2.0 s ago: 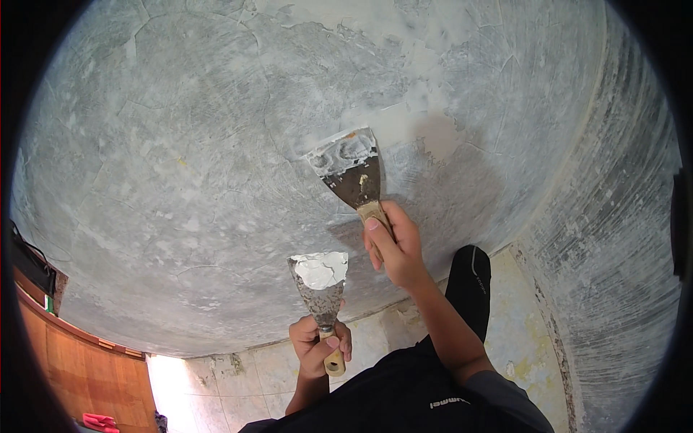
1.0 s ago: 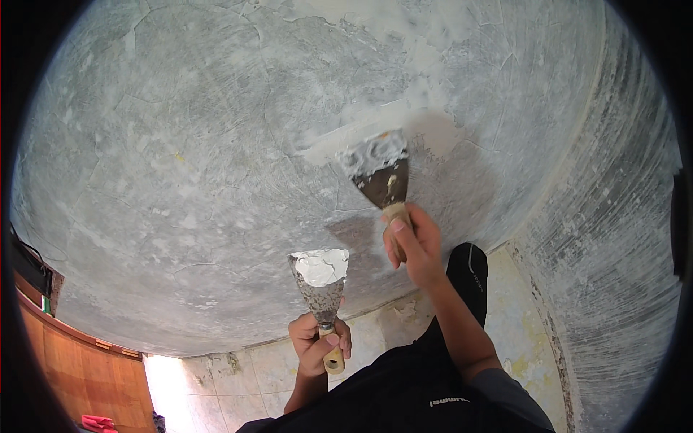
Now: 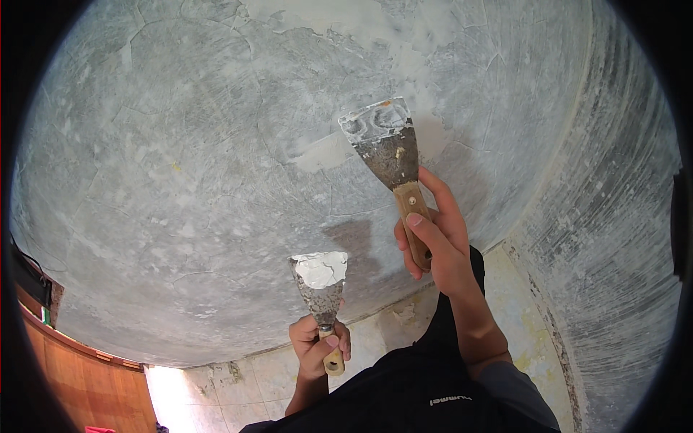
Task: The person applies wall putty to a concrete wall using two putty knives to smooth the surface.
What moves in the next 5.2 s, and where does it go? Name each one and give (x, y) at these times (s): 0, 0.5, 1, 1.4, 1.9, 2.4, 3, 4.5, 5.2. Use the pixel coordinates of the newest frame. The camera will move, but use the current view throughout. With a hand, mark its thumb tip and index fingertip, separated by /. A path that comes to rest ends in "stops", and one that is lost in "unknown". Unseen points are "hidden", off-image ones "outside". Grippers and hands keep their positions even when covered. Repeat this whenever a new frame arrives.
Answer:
wide putty knife with brown wooden handle: (397, 169) (396, 175) (394, 176) (389, 196) (382, 204) (429, 152) (414, 153) (396, 184) (416, 163)
narrower putty knife with pale handle and blob of white putty: (324, 304) (327, 304) (330, 305) (330, 304) (329, 302) (331, 299) (337, 296) hidden (338, 301)
right hand: (416, 217)/(413, 173) (418, 220)/(419, 167) (408, 219)/(414, 171) (398, 225)/(403, 189) (395, 230)/(399, 196) (449, 191)/(448, 146) (437, 190)/(435, 146) (403, 213)/(412, 179) (430, 198)/(434, 159)

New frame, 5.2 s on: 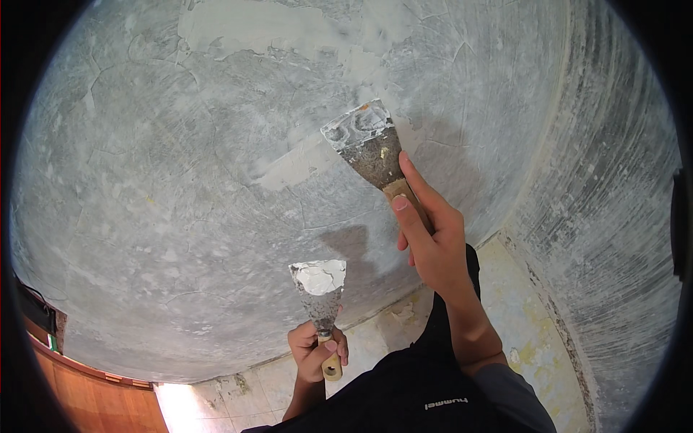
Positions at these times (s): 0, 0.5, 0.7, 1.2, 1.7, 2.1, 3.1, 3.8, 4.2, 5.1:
wide putty knife with brown wooden handle: (382, 169) (380, 182) (373, 178) (375, 185) (384, 190) (387, 214) (392, 154) (380, 165) (390, 179) (378, 231)
right hand: (399, 204)/(403, 162) (400, 221)/(404, 178) (389, 215)/(395, 174) (388, 217)/(396, 177) (395, 219)/(403, 180) (397, 237)/(404, 203) (404, 203)/(416, 147) (410, 213)/(408, 156) (410, 226)/(413, 171) (381, 256)/(394, 227)

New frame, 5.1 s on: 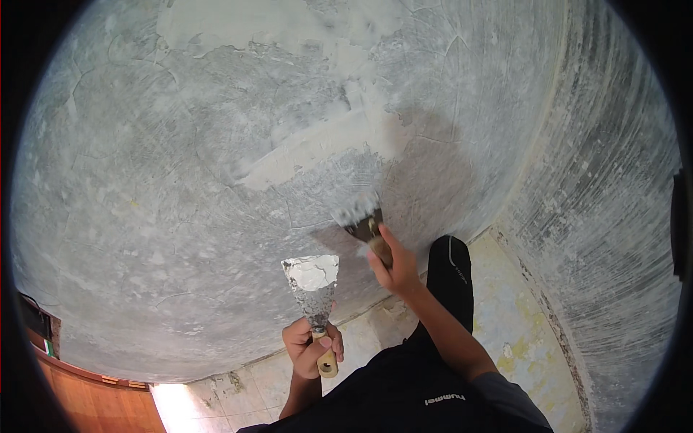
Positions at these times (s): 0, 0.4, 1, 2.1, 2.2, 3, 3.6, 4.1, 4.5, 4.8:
wide putty knife with brown wooden handle: (367, 229) (334, 188) (324, 185) (385, 189) (387, 189) (413, 192) (426, 235) (420, 185) (416, 182) (440, 221)
right hand: (370, 254)/(383, 225) (337, 224)/(363, 182) (330, 226)/(350, 185) (410, 214)/(403, 179) (412, 212)/(404, 177) (439, 215)/(428, 179) (425, 258)/(441, 228) (436, 206)/(438, 176) (435, 202)/(435, 174) (446, 240)/(455, 217)

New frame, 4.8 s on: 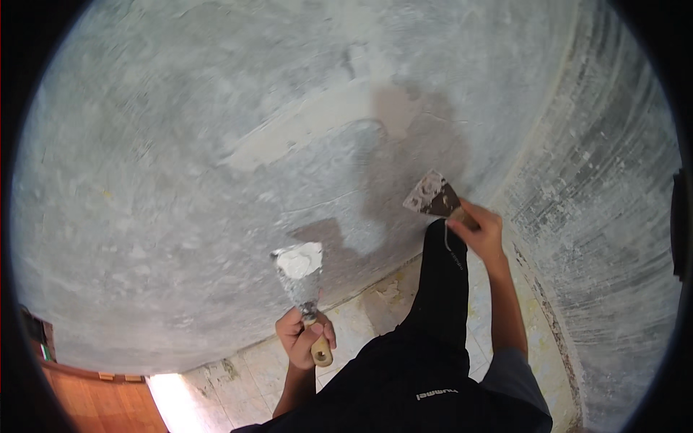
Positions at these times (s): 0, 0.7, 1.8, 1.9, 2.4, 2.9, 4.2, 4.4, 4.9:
wide putty knife with brown wooden handle: (445, 205) (394, 251) (292, 215) (283, 207) (286, 211) (266, 203) (273, 198) (300, 226) (296, 226)
narrower putty knife with pale handle and blob of white putty: (305, 296) (331, 281) (268, 306) (260, 310) (257, 312) (254, 315) (276, 307) stops
left hand: (320, 324)/(321, 291) (340, 311)/(345, 291) (295, 326)/(284, 294) (287, 331)/(273, 298) (282, 334)/(269, 300) (284, 338)/(269, 303) (301, 332)/(288, 295) (306, 331)/(293, 293) (307, 334)/(292, 295)
right hand: (450, 224)/(461, 201) (416, 275)/(417, 246) (304, 261)/(303, 231) (290, 248)/(290, 224) (290, 250)/(292, 227) (277, 240)/(270, 237) (284, 237)/(283, 240) (307, 254)/(307, 256) (300, 253)/(302, 261)

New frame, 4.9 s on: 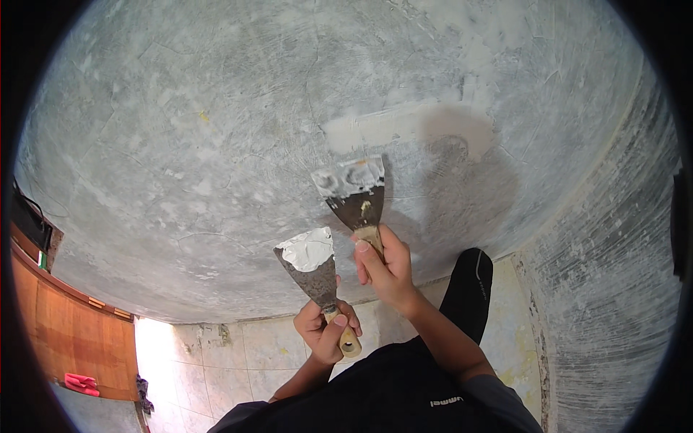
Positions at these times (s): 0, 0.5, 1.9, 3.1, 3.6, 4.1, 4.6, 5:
wide putty knife with brown wooden handle: (361, 212) (338, 204) (373, 199) (400, 246) (359, 204) (373, 205) (370, 218) (383, 219)
narrower putty knife with pale handle and blob of white putty: (319, 285) (311, 290) (298, 280) (321, 280) (320, 286) (318, 292) stops
left hand: (342, 315)/(335, 276) (334, 319)/(328, 279) (321, 308)/(316, 272) (335, 307)/(340, 295) unknown
right hand: (358, 238)/(356, 246) (340, 235)/(333, 233) (375, 231)/(362, 232) (417, 261)/(417, 276) (362, 226)/(351, 231) (374, 226)/(362, 233) (374, 236)/(363, 244) (387, 240)/(373, 245)

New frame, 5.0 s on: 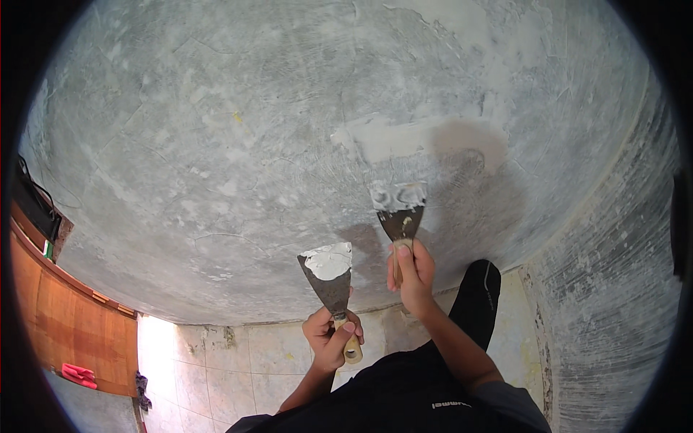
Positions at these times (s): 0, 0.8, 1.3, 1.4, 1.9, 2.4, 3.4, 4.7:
wide putty knife with brown wooden handle: (402, 226) (400, 202) (394, 187) (393, 179) (398, 199) (409, 196) (399, 203) (393, 218)
narrower putty knife with pale handle and blob of white putty: (334, 294) (334, 291) (326, 289) (323, 291) (320, 287) stops
left hand: (350, 323)/(349, 289) (351, 319)/(350, 288) (344, 318)/(343, 286) stops
right hand: (404, 246)/(390, 251) (402, 228)/(388, 234) (400, 225)/(377, 213) (397, 218)/(377, 203) (405, 233)/(377, 218) (418, 227)/(389, 213) (405, 236)/(376, 223) (395, 237)/(385, 240)

